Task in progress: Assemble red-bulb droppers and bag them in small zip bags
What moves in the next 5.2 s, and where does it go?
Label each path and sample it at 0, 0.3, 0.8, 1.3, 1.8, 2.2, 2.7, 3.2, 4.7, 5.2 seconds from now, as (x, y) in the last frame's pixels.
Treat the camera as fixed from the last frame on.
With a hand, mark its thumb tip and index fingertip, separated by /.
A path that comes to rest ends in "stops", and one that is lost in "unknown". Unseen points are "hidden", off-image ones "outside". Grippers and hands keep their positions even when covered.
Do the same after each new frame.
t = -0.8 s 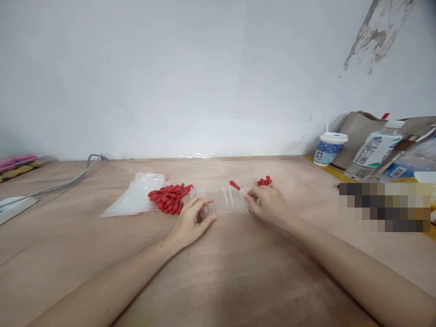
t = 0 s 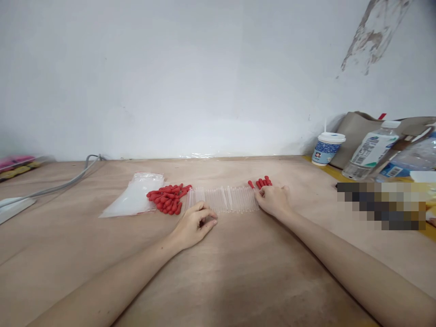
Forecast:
red rubber bulb: hidden hidden hidden hidden (162, 188) (161, 179) (207, 202) (211, 210) (212, 219) (212, 221)
clear dropper tube: hidden hidden hidden (236, 204) (235, 201) (234, 203) (233, 205) (228, 211) (228, 219) (228, 220)
left hand: (214, 221)/(218, 221) (214, 221)/(218, 221) (214, 221)/(218, 221) (186, 187)/(186, 188) (169, 189)/(172, 191) (169, 180)/(169, 181) (210, 206)/(205, 206) (215, 214)/(215, 208) (219, 224)/(222, 219) (219, 223)/(224, 220)
right hand: (257, 190)/(261, 200) (260, 190)/(264, 197) (260, 194)/(262, 201) (240, 204)/(240, 207) (239, 207)/(232, 202) (239, 207)/(234, 205) (239, 208)/(235, 208) (235, 213)/(232, 213) (231, 220)/(231, 224) (228, 220)/(229, 225)

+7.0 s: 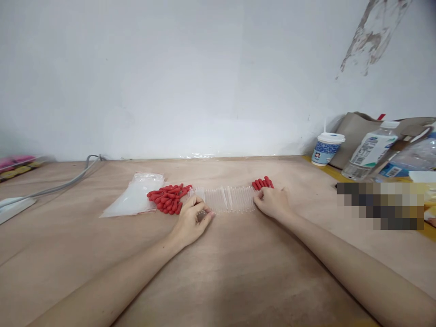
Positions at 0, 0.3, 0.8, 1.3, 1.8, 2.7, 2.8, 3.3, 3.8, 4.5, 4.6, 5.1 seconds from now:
red rubber bulb: hidden hidden hidden (163, 185) (202, 193) (213, 209) (213, 209) (215, 219) (215, 217) (215, 219) (215, 220) (228, 193)
clear dropper tube: hidden hidden (232, 202) (233, 205) (232, 202) (229, 210) (229, 211) (231, 217) (231, 216) (231, 219) (231, 219) (243, 199)
left hand: (212, 212)/(211, 214) (206, 206)/(207, 206) (167, 183)/(171, 184) (165, 186)/(169, 184) (207, 197)/(204, 194) (218, 212)/(217, 208) (219, 214)/(219, 212) (221, 220)/(225, 221) (220, 221)/(223, 217) (221, 224)/(223, 219) (221, 224)/(223, 219) (215, 218)/(217, 201)
right hand: (258, 195)/(261, 201) (259, 196)/(262, 200) (241, 204)/(238, 205) (243, 205)/(236, 206) (245, 207)/(233, 202) (235, 215)/(232, 215) (234, 215)/(231, 216) (237, 216)/(233, 220) (239, 216)/(237, 218) (233, 219)/(236, 226) (232, 219)/(236, 226) (245, 199)/(248, 205)

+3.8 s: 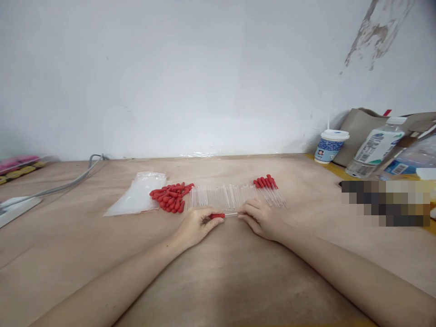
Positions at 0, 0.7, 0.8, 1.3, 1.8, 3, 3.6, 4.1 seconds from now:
red rubber bulb: (218, 215) (217, 218) (217, 218) (230, 191) (264, 181) hidden hidden hidden
clear dropper tube: (234, 214) (234, 217) (234, 218) (245, 197) (270, 189) hidden hidden hidden
red rubber bulb: hidden hidden hidden hidden hidden hidden (179, 181) (189, 179)
clear dropper tube: hidden hidden hidden hidden hidden (253, 187) (235, 206) (235, 209)
left hand: (222, 219)/(226, 215) (224, 223)/(226, 218) (224, 223)/(226, 217) (217, 217)/(219, 199) (218, 218)/(221, 211) (202, 192)/(199, 201) (185, 186)/(184, 185) (197, 185)/(195, 184)
right hand: (241, 214)/(239, 216) (235, 217)/(238, 224) (235, 217)/(238, 224) (248, 198)/(250, 203) (269, 186)/(276, 197) (258, 193)/(260, 196) (248, 207)/(238, 206) (242, 209)/(236, 206)

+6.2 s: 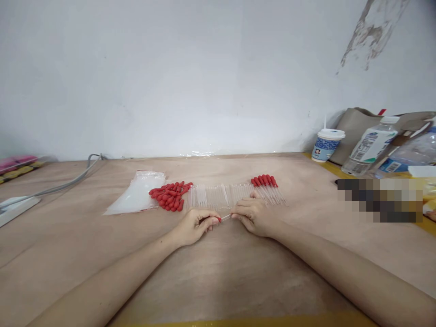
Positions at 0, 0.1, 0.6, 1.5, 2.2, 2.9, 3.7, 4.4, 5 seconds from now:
red rubber bulb: (216, 219) (214, 216) (212, 215) (213, 219) (219, 206) (262, 180) hidden hidden hidden
clear dropper tube: (230, 216) (229, 215) (230, 215) (229, 219) (234, 207) (268, 188) hidden hidden hidden
clear dropper tube: hidden hidden hidden hidden hidden hidden hidden (252, 189) (237, 195)
left hand: (218, 219)/(221, 222) (218, 218)/(221, 219) (219, 220)/(221, 215) (220, 222)/(222, 219) (216, 217)/(218, 202) (213, 215)/(214, 206) (213, 214)/(215, 206) (212, 212)/(213, 204) (183, 178)/(180, 179)
right hand: (234, 215)/(232, 218) (234, 214)/(233, 218) (235, 216)/(232, 216) (228, 218)/(231, 225) (235, 204)/(237, 211) (265, 187)/(270, 197) (257, 192)/(260, 199) (254, 189)/(257, 195) (245, 199)/(237, 195)

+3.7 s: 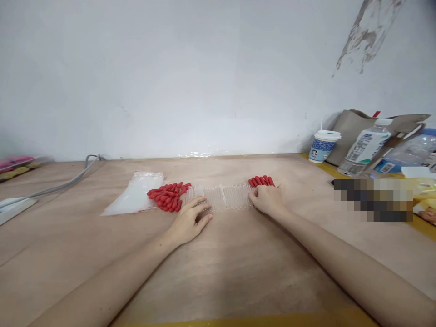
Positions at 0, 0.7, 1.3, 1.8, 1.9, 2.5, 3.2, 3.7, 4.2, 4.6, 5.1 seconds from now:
red rubber bulb: hidden hidden hidden hidden hidden (205, 206) (211, 212) (209, 214) (210, 215) stops
clear dropper tube: hidden (249, 190) (235, 196) (234, 197) (235, 197) (231, 202) (225, 212) (226, 212) (226, 213) stops
left hand: (211, 215)/(212, 207) (210, 213)/(210, 204) (181, 179)/(178, 179) (185, 185)/(179, 185) (185, 182)/(179, 183) (208, 208)/(208, 204) (213, 216)/(217, 213) (215, 217)/(218, 214) stops
right hand: (254, 192)/(257, 200) (252, 190)/(254, 196) (242, 199)/(234, 195) (242, 200)/(235, 199) (242, 200)/(236, 200) (239, 206)/(236, 206) (232, 213)/(229, 217) (233, 212)/(229, 213) (233, 213)/(230, 216) (229, 215)/(228, 219) (227, 215)/(229, 221)

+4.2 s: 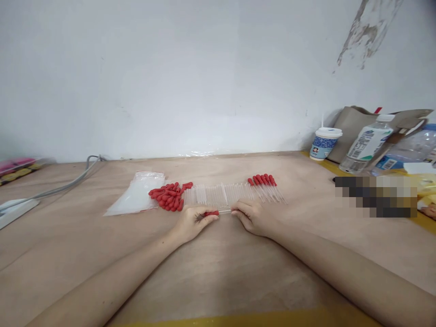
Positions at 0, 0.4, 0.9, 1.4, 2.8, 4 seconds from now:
red rubber bulb: (212, 213) (212, 215) (212, 216) (248, 168) hidden hidden
clear dropper tube: (228, 212) (227, 214) (227, 215) (259, 176) hidden hidden
left hand: (217, 217)/(220, 213) (217, 218)/(220, 215) (217, 218)/(221, 215) (210, 213)/(213, 196) (210, 212)/(212, 210) (192, 174)/(194, 173)
right hand: (235, 212)/(232, 215) (231, 214)/(230, 218) (229, 213)/(231, 219) (258, 181)/(261, 187) (255, 194)/(258, 198) (247, 197)/(240, 196)

